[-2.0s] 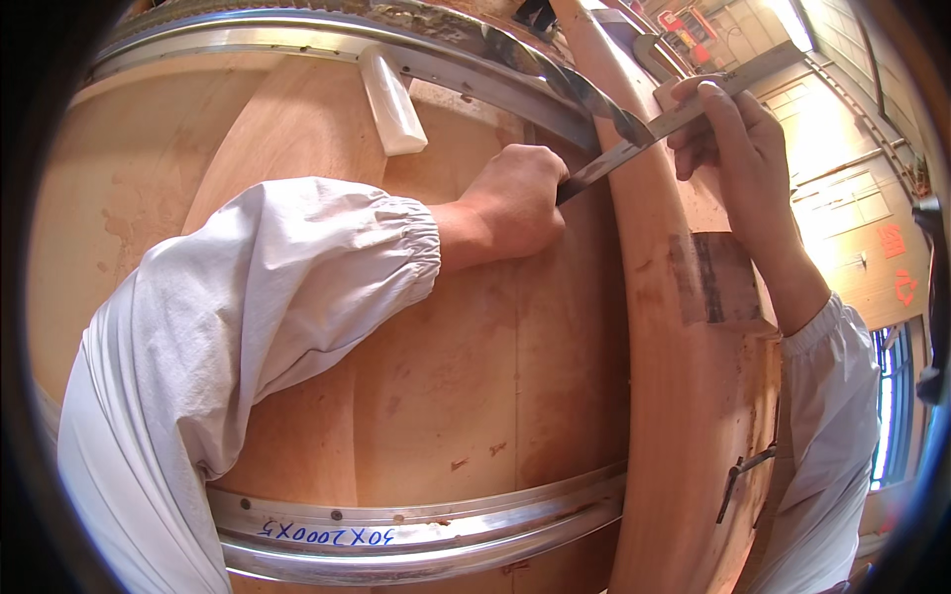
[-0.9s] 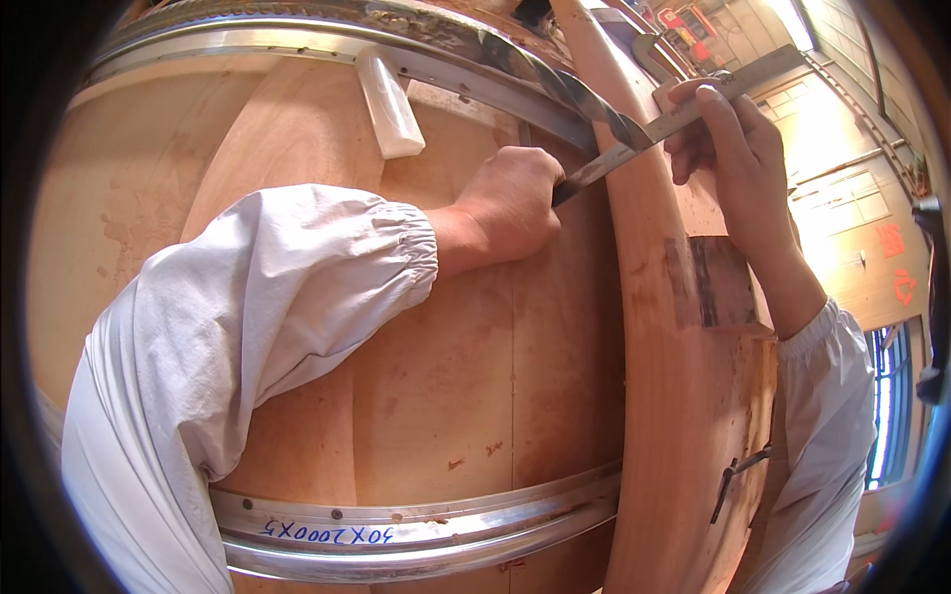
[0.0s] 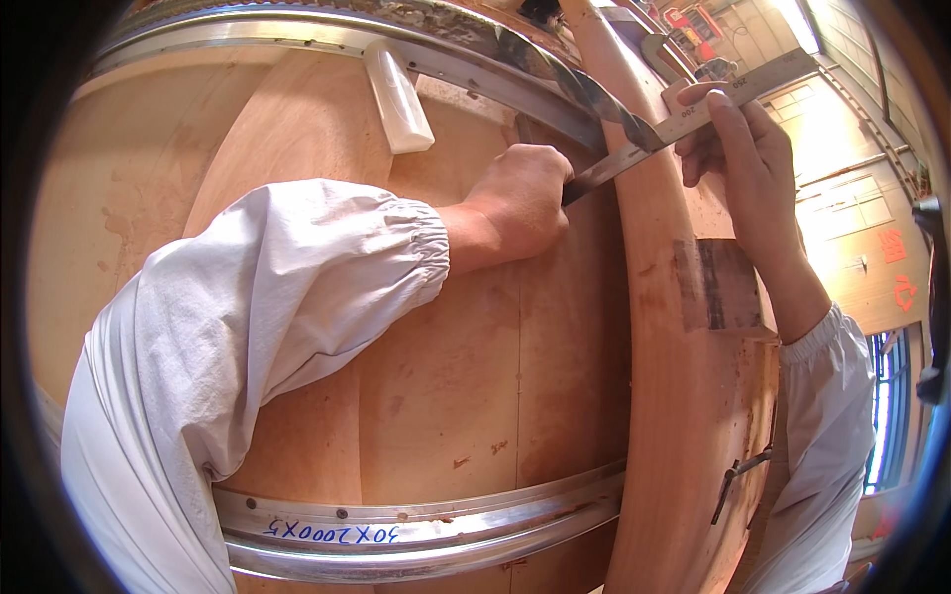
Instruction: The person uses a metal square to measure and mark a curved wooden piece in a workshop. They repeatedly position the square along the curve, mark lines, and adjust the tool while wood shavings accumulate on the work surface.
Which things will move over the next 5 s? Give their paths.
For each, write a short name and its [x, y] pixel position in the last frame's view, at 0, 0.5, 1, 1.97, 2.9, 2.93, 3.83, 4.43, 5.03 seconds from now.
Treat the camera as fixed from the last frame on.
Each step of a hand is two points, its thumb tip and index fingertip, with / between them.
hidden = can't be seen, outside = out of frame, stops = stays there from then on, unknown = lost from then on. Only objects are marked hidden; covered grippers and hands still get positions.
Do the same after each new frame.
left hand: [553, 203]/[551, 199] [557, 206]/[554, 196] [553, 207]/[545, 194] [555, 208]/[546, 195] [556, 211]/[551, 199] [556, 210]/[551, 199] [555, 210]/[552, 197] [538, 203]/[551, 188] [545, 159]/[546, 154]

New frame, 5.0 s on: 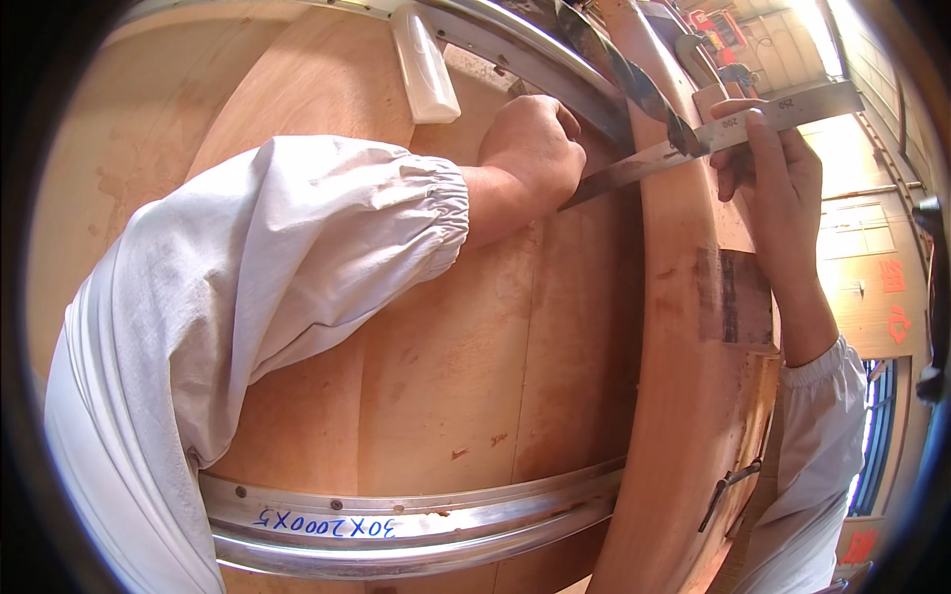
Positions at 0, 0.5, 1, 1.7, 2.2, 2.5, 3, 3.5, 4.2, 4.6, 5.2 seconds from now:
left hand: [570, 147]/[571, 142] [609, 157]/[605, 166] [564, 188]/[576, 185] [563, 204]/[565, 188] [564, 201]/[567, 186] [564, 202]/[568, 188] [564, 202]/[564, 187] [560, 201]/[558, 188] [556, 202]/[555, 188] [554, 200]/[554, 188] [561, 202]/[558, 191]
right hand: [751, 110]/[713, 114] [753, 113]/[713, 118] [754, 113]/[715, 117] [747, 110]/[709, 118] [746, 111]/[709, 120] [742, 111]/[706, 121] [744, 110]/[704, 113] [745, 105]/[707, 108] [771, 121]/[726, 129] [763, 113]/[722, 120] [759, 106]/[718, 100]

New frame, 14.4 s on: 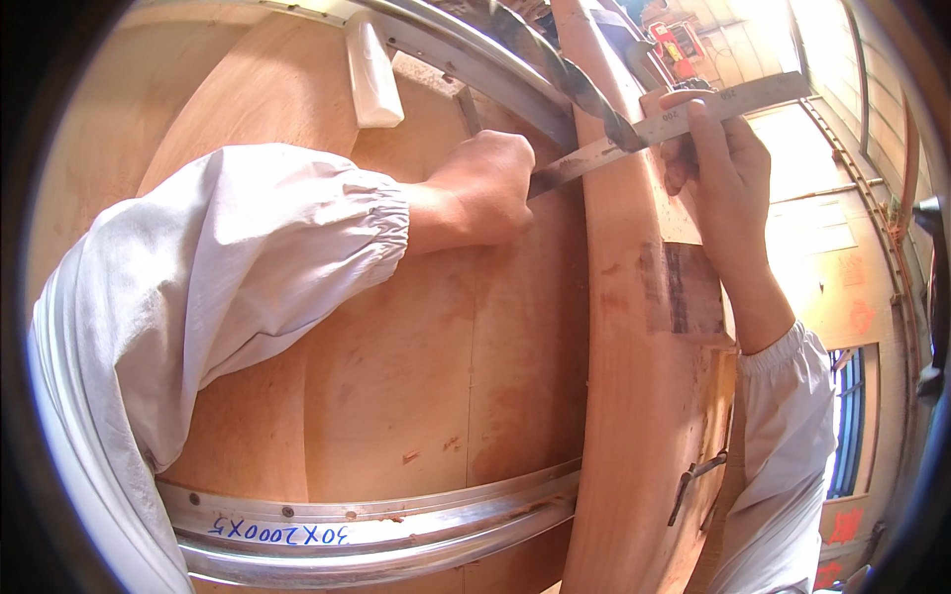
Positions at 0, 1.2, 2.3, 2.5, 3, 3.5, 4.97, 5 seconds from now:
steel L-shaped square ruler: [608, 150] [565, 150] [564, 155] [564, 158] [567, 155] stops
left hand: [507, 201]/[502, 196] [497, 202]/[494, 191] [516, 215]/[506, 203] [516, 218]/[507, 205] [513, 214]/[516, 208] [510, 214]/[516, 211] [515, 213]/[509, 202] [516, 213]/[511, 203]
right hand: [695, 101]/[661, 107] [632, 182]/[620, 165] [595, 173]/[586, 155] [597, 172]/[584, 151] [592, 170]/[580, 157] [612, 171]/[597, 150] stops

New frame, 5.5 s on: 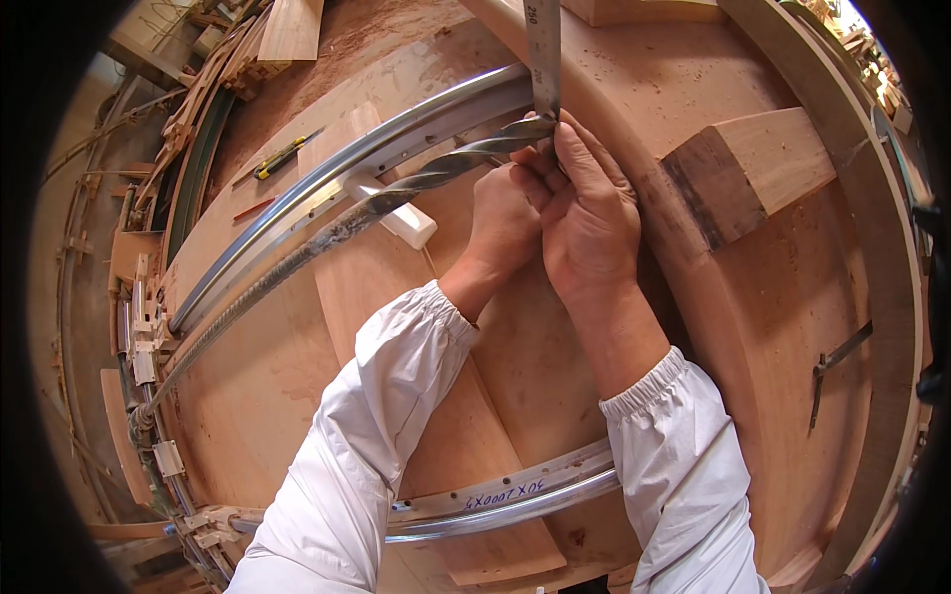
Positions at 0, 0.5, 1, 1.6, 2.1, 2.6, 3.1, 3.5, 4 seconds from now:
steel L-shaped square ruler: [547, 117] [546, 115] [569, 129] [697, 262] hidden hidden hidden hidden hidden
left hand: [564, 184]/[555, 177] [563, 184]/[552, 178] [576, 199]/[572, 195] [601, 367]/[599, 349] outside unknown
right hand: [568, 129]/[546, 111] [568, 128]/[546, 109] [587, 141]/[569, 122] [758, 272]/[709, 236] unknown

